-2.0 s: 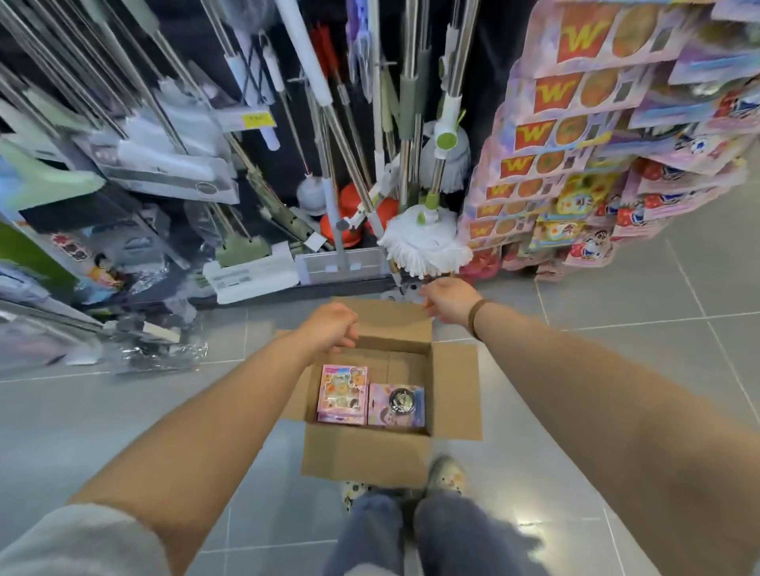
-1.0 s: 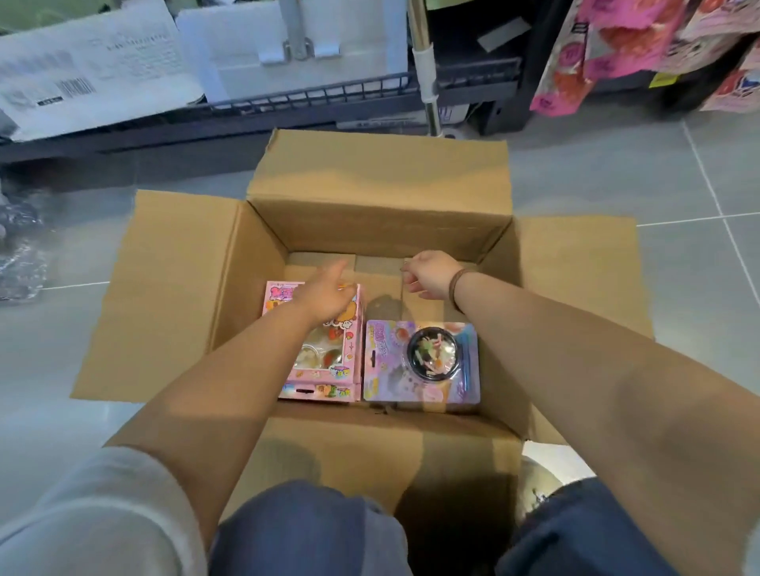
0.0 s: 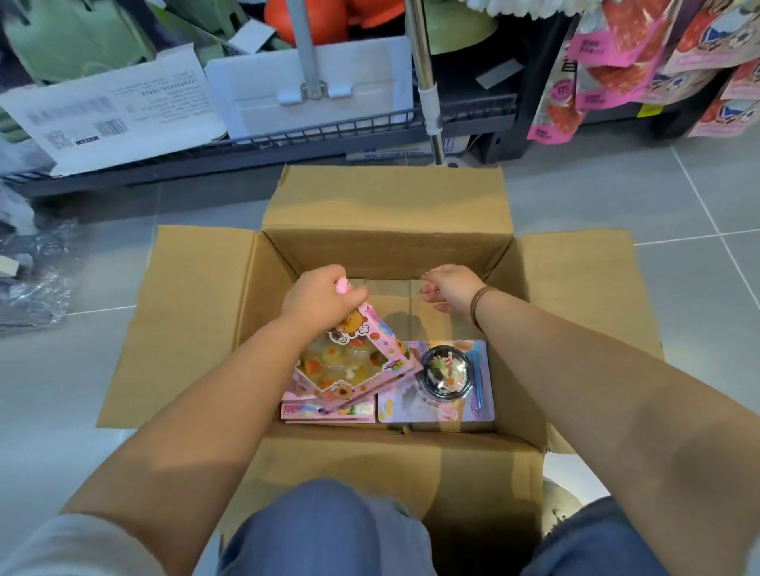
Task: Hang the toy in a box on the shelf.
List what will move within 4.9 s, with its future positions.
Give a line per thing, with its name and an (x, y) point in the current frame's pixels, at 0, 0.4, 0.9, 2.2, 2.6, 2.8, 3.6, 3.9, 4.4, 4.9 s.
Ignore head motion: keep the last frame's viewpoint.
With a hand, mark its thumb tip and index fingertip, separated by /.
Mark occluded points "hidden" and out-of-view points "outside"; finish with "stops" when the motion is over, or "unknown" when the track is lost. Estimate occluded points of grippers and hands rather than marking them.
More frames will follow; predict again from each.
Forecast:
pink boxed toy food set: (348, 353) (361, 236) (427, 254) (445, 263) (469, 254) (481, 238) hidden hidden hidden hidden
pink boxed toy food set: (332, 410) (332, 410) (332, 410) (348, 232) (391, 222) (405, 219) hidden hidden hidden hidden
left hand: (364, 283)/(337, 295) (279, 223)/(303, 230) (344, 271)/(348, 287) (262, 187)/(295, 220) (326, 230)/(339, 241) (352, 242)/(350, 243) outside unknown
right hand: (423, 274)/(421, 279) (455, 226)/(430, 244) (450, 227)/(445, 229) (450, 228)/(452, 229) (455, 214)/(452, 217) (461, 207)/(457, 211) outside unknown

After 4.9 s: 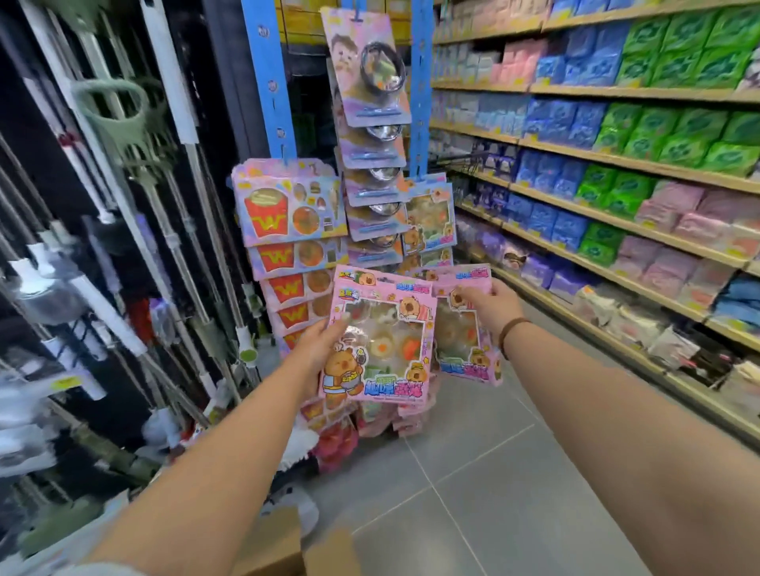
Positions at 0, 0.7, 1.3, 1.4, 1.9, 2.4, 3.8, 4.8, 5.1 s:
pink boxed toy food set: (461, 324) (482, 222) (441, 158) (435, 155) (419, 165) hidden (432, 208) stops
pink boxed toy food set: (380, 338) (432, 252) (431, 216) (429, 214) (424, 210) (433, 182) (419, 143) (425, 162) (425, 162)
left hand: (350, 316)/(354, 320) (410, 213)/(415, 230) (422, 176)/(416, 195) (421, 174)/(415, 194) (409, 174)/(413, 188) (414, 151)/(412, 164) (433, 161)/(390, 162) (440, 209)/(416, 197) (413, 278)/(418, 279)
right hand: (455, 287)/(460, 285) (487, 189)/(488, 196) (455, 131)/(451, 144) (450, 128)/(445, 142) (444, 143)/(431, 159) (462, 125)/(449, 144) (447, 92)/(439, 105) (457, 181)/(455, 183) (423, 254)/(418, 260)

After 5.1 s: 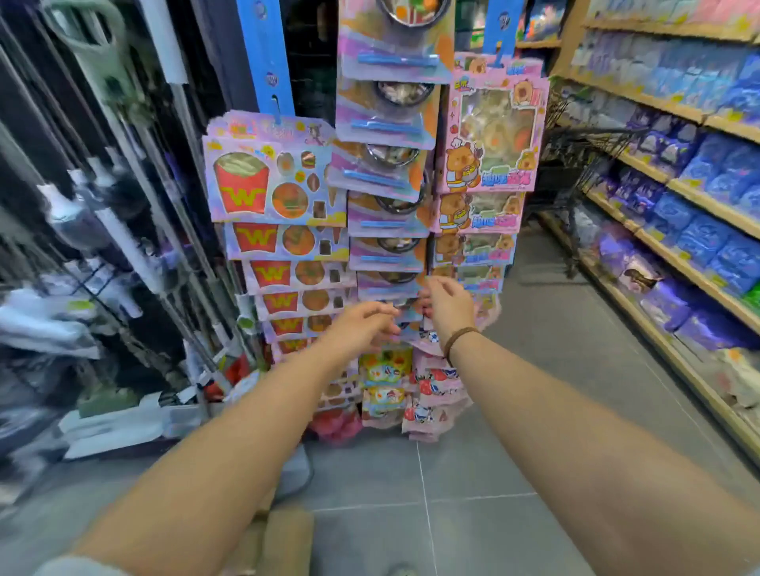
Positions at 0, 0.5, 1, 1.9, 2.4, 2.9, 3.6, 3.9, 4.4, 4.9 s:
pink boxed toy food set: hidden outside outside outside outside outside (207, 524) (221, 525) (219, 529) (209, 514)
blister pack with black toy bowl: hidden outside outside outside outside outside outside outside outside (206, 574)
left hand: (390, 314)/(401, 315) (189, 435)/(199, 440) (83, 474)/(91, 479) (199, 545)/(198, 546) (198, 559)/(199, 552) (193, 547)/(173, 551) (195, 503)/(208, 511) (212, 541)/(216, 555) outside (190, 550)/(195, 552)
right hand: (428, 279)/(421, 284) (261, 386)/(257, 395) (170, 442)/(156, 450) (226, 530)/(218, 534) (231, 533)/(224, 535) (223, 533)/(218, 532) (237, 514)/(244, 507) (255, 510)/(255, 505) (258, 510)/(251, 505) (241, 495)/(240, 496)

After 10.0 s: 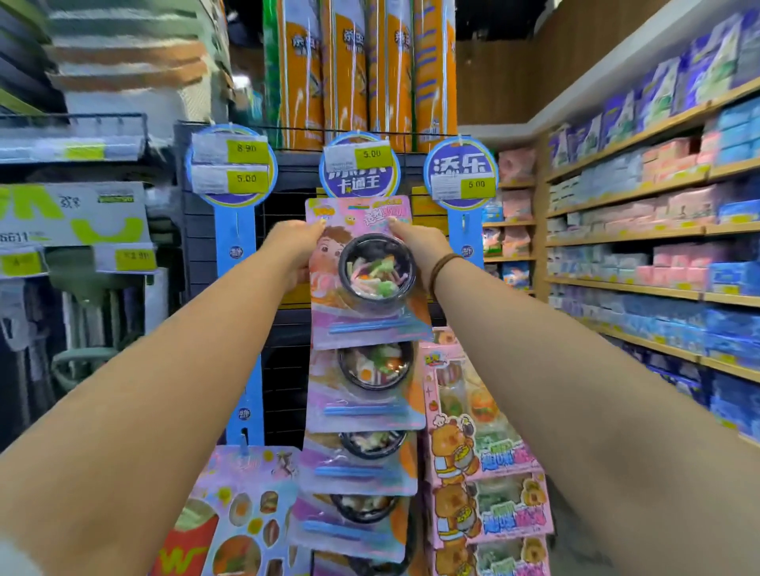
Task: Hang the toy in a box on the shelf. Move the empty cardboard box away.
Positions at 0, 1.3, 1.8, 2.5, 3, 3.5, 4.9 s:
blister pack with black toy bowl: (369, 273) (361, 299) hidden hidden hidden hidden hidden
left hand: (326, 223)/(328, 234) (278, 504)/(278, 501) outside outside outside outside unknown
right hand: (388, 218)/(391, 235) (400, 493)/(396, 510) outside outside outside outside unknown

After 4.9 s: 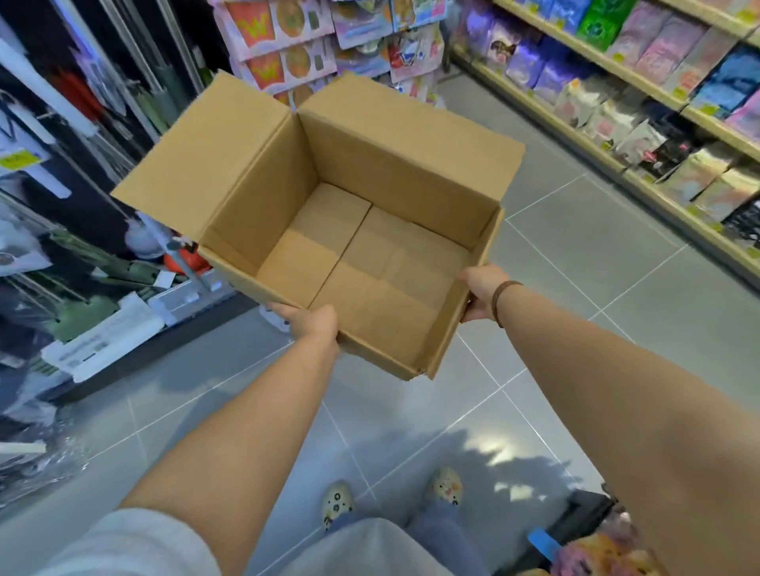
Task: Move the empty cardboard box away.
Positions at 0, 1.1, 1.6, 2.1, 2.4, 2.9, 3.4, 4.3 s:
open cardboard box: (356, 243) outside outside outside outside outside (447, 53) (415, 115)
left hand: (322, 314)/(269, 307) (521, 90)/(493, 53) (545, 28)/outside outside outside (442, 6)/outside (405, 117)/(387, 114) (377, 165)/(365, 157)
right hand: (455, 275)/(455, 278) (665, 103)/(722, 81) (656, 33)/(688, 40) (622, 3)/outside outside outside (447, 94)/(441, 88) (418, 143)/(415, 132)

